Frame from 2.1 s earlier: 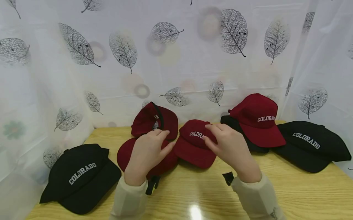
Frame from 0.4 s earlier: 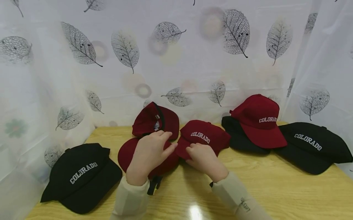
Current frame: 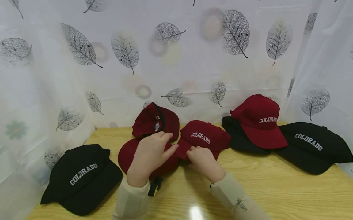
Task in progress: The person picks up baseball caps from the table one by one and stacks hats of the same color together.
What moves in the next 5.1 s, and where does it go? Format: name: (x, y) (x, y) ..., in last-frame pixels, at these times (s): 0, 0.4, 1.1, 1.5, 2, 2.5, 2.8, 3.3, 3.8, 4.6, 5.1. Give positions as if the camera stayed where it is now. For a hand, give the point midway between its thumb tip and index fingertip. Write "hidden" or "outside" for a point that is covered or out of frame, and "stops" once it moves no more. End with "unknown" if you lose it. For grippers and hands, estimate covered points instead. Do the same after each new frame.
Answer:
red COLORADO baseball cap: (203, 140) (203, 140) (203, 136) (203, 135) (195, 130) (180, 129) (175, 129) (169, 131) (167, 131) (181, 136) (202, 149)
left hand: (175, 142) (175, 142) (176, 143) (174, 139) (165, 128) (146, 118) (144, 118) (145, 118) (144, 118) (158, 121) (181, 131)
right hand: (190, 162) (191, 160) (195, 147) (204, 147) (205, 145) (204, 152) (203, 155) (201, 156) (200, 153) (208, 160) (225, 162)

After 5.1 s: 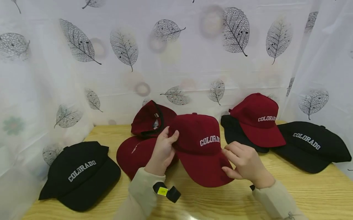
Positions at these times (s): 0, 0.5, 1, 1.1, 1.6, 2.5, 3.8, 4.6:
red COLORADO baseball cap: (200, 147) (213, 160) (215, 166) (215, 166) (214, 169) (216, 170) (217, 171) (219, 171)
left hand: (179, 129) (194, 140) (196, 149) (195, 150) (192, 150) (193, 148) (194, 146) (193, 142)
right hand: (222, 160) (226, 171) (222, 182) (220, 184) (218, 192) (231, 192) (230, 190) (237, 160)

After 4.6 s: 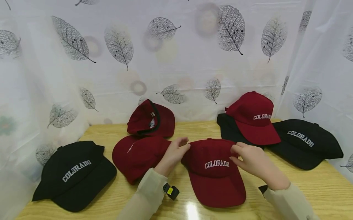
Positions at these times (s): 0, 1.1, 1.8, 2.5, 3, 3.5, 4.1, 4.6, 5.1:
right hand: (232, 159) (254, 140) (260, 141) (262, 141) (264, 138) (266, 137) (269, 136) (272, 133) (276, 131)

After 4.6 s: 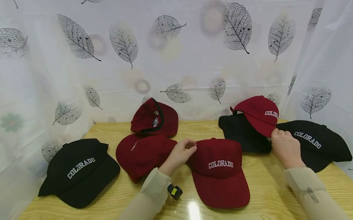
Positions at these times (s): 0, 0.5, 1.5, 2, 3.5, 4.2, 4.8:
red COLORADO baseball cap: (260, 114) (263, 112) (275, 106) (282, 101) (224, 108) (209, 119) (203, 128)
left hand: (197, 145) (197, 144) (197, 144) (197, 144) (183, 128) (183, 126) (191, 130)
right hand: (278, 134) (282, 132) (294, 128) (298, 126) (254, 130) (237, 137) (228, 143)

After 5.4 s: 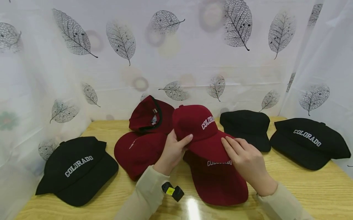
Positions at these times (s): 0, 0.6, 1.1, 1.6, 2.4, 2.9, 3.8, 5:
red COLORADO baseball cap: (200, 130) (200, 129) (211, 135) (219, 149) (219, 151) stops
left hand: (191, 130) (188, 128) (194, 133) (198, 141) (198, 141) (198, 136) (197, 138) (195, 143)
right hand: (225, 143) (242, 140) (245, 134) (243, 134) (243, 133) (244, 132) (244, 135) (242, 138)

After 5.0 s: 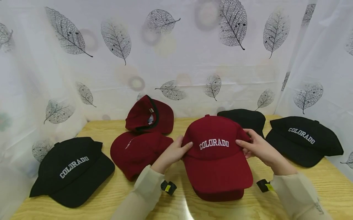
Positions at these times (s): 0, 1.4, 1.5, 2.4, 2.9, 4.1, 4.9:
red COLORADO baseball cap: (216, 152) (213, 162) (212, 162) (210, 166) (210, 166) (210, 163) (209, 160)
left hand: (191, 143) (190, 153) (189, 153) (186, 155) (186, 156) (185, 152) (186, 151)
right hand: (238, 136) (234, 146) (233, 147) (235, 158) (234, 159) (232, 154) (232, 151)

